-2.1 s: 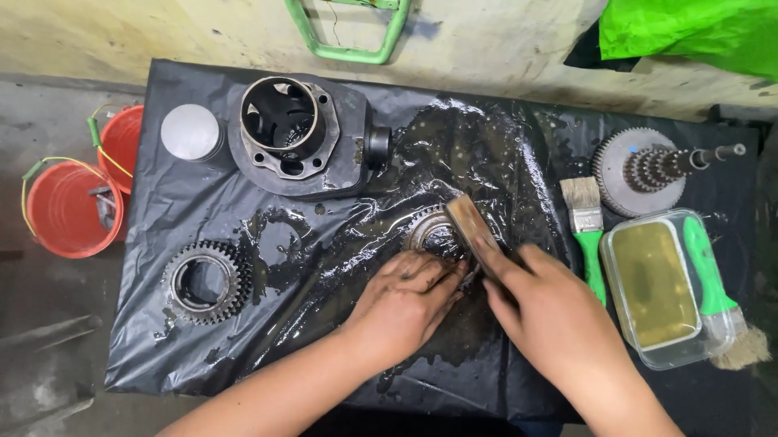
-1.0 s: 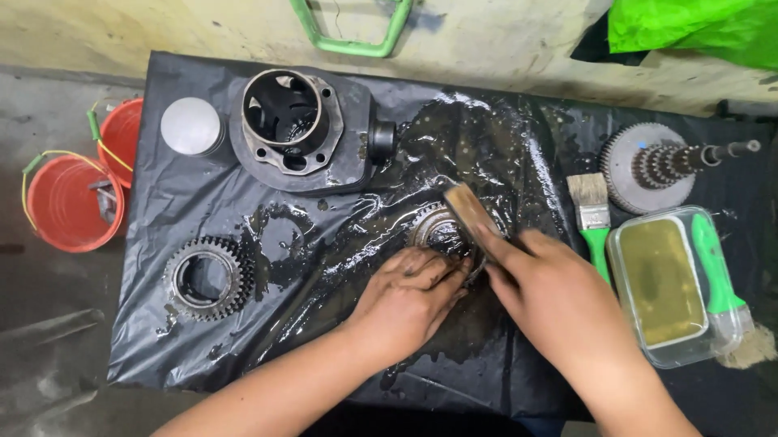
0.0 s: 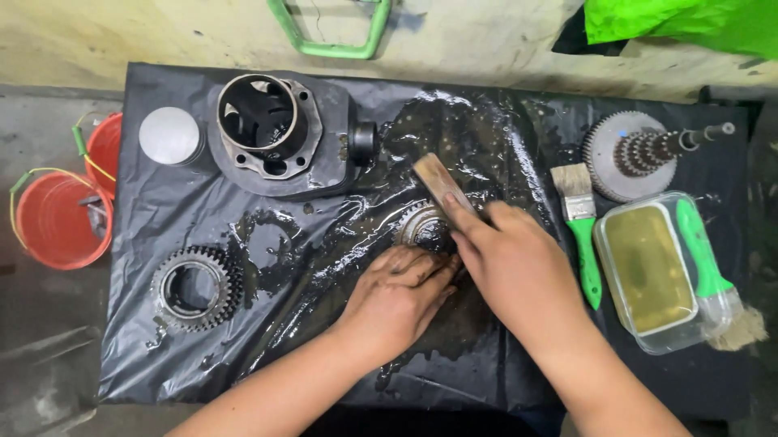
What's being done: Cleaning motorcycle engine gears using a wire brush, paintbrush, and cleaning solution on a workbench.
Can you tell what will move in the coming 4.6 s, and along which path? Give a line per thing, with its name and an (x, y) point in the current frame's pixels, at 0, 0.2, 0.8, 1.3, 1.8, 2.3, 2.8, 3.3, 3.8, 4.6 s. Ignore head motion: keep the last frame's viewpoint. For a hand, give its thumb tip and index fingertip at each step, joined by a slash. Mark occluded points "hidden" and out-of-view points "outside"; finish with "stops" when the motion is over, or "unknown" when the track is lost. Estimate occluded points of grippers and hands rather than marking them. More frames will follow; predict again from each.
wooden wire brush: (477, 232) (503, 275) (492, 264) (490, 258) (496, 263) (505, 280) (506, 282) (503, 283) (507, 275) (489, 262)
right hand: (458, 240)/(449, 201) (487, 287)/(483, 252) (473, 271)/(476, 240) (471, 260)/(474, 233) (476, 267)/(477, 234) (488, 287)/(488, 256) (486, 284)/(490, 254) (481, 280)/(492, 251) (481, 276)/(482, 249) (461, 254)/(474, 237)

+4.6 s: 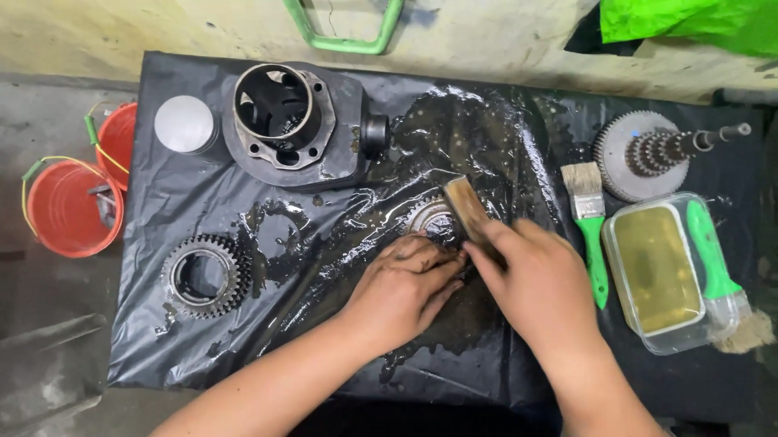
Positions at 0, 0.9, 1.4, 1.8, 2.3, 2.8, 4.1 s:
wooden wire brush: (498, 257) (510, 291) (527, 231) (558, 277) (559, 276) (564, 280) (564, 280)
green-handled paintbrush: (591, 227) (591, 227) (591, 227) (591, 227) (591, 227) (591, 227) (648, 223)
right hand: (471, 249)/(484, 233) (484, 276)/(500, 260) (515, 214)/(518, 180) (578, 246)/(558, 225) (555, 275)/(566, 234) (611, 282)/(614, 271) (666, 242)/(694, 227)

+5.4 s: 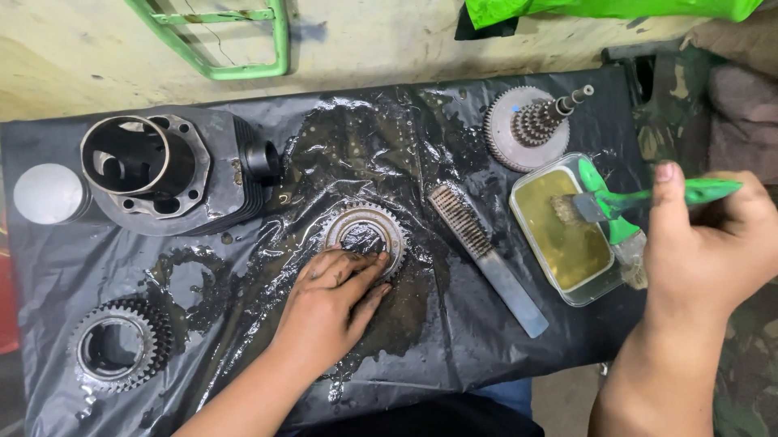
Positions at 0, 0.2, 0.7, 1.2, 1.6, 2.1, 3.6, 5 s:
green-handled paintbrush: (632, 200) (627, 205) (623, 209) (687, 210) (674, 212) (611, 207) (388, 196) (372, 230)
left hand: (387, 295)/(387, 258) (387, 294)/(387, 258) (386, 293)/(386, 256) (386, 294)/(386, 258) (385, 297)/(385, 259) (379, 294)/(378, 271) (373, 309)/(390, 284) (389, 316)/(398, 291)
right hand: (668, 164)/(687, 204) (655, 171)/(673, 201) (615, 193)/(625, 206) (724, 191)/(706, 201) (702, 199)/(691, 212) (634, 198)/(627, 199) (374, 193)/(373, 191) (360, 236)/(360, 227)

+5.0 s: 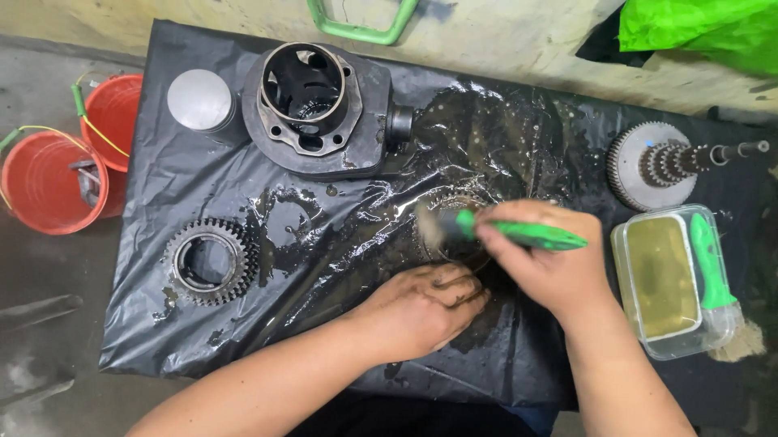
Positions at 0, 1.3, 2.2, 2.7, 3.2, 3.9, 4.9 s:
green-handled paintbrush: (492, 228) (582, 206) (562, 227) (519, 227) (515, 271) (564, 224) (554, 236)
left hand: (472, 316)/(486, 294) (467, 282)/(455, 257) (459, 269)/(459, 234) (436, 284)/(451, 273) (419, 253)/(432, 229) (417, 248)/(433, 229) (432, 248)/(440, 224)
right hand: (480, 230)/(482, 222) (567, 189)/(573, 193) (544, 217)/(544, 215) (503, 224)/(504, 218) (499, 277)/(497, 269) (549, 216)/(551, 214) (538, 227)/(541, 228)

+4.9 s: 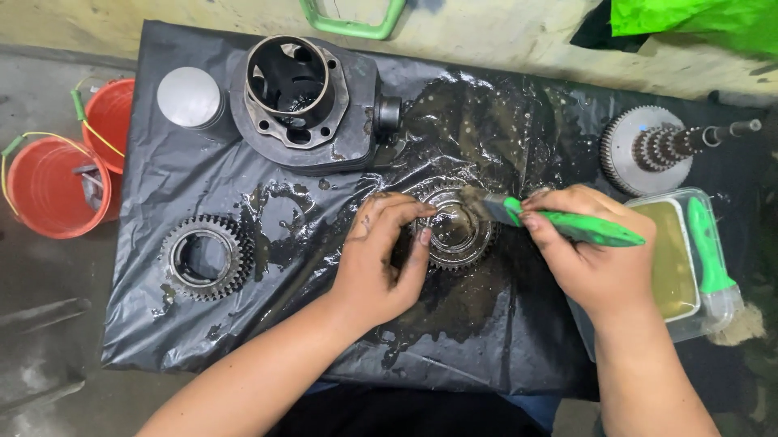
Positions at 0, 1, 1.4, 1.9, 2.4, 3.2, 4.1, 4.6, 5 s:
wooden wire brush: (576, 312) (576, 312) (576, 312) (595, 270) (553, 270) (550, 248) (518, 298) (525, 280) (521, 227)
green-handled paintbrush: (543, 220) (702, 258) (701, 241) stops
left hand: (422, 235)/(431, 212) (458, 266)/(457, 210) (435, 281)/(448, 202) (430, 279)/(441, 185) (456, 296)/(446, 193) (475, 282)/(473, 198) (458, 275)/(461, 212) stops
right hand: (529, 212)/(532, 212) outside/(748, 247) (601, 311)/(605, 284) (584, 308)/(600, 274) (530, 316)/(543, 259) (524, 285)/(531, 240) (496, 333)/(515, 295) (499, 313)/(512, 284) (491, 262)/(505, 221)

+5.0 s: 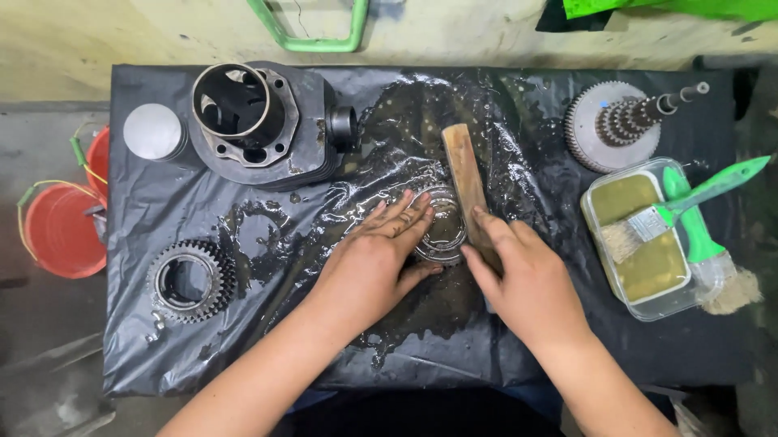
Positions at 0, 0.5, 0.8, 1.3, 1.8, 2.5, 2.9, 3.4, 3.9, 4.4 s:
wooden wire brush: (475, 216) (473, 207) (505, 280) (497, 261) (479, 228) (503, 273) (475, 220) (487, 273) (504, 263) (494, 274)
left hand: (437, 271)/(430, 207) (437, 275)/(432, 207) (437, 274)/(434, 206) (436, 275)/(433, 206) (437, 272)/(432, 208) (437, 273)/(432, 208) (437, 273)/(433, 209) (439, 278)/(433, 226) (421, 271)/(420, 245) (421, 271)/(420, 246)
right hand: (468, 255)/(477, 213) (461, 243)/(469, 207) (499, 312)/(504, 271) (491, 291)/(499, 247) (472, 262)/(479, 228) (495, 303)/(502, 259) (469, 246)/(471, 209) (483, 308)/(484, 261) (501, 291)/(503, 256) (487, 310)/(488, 263)

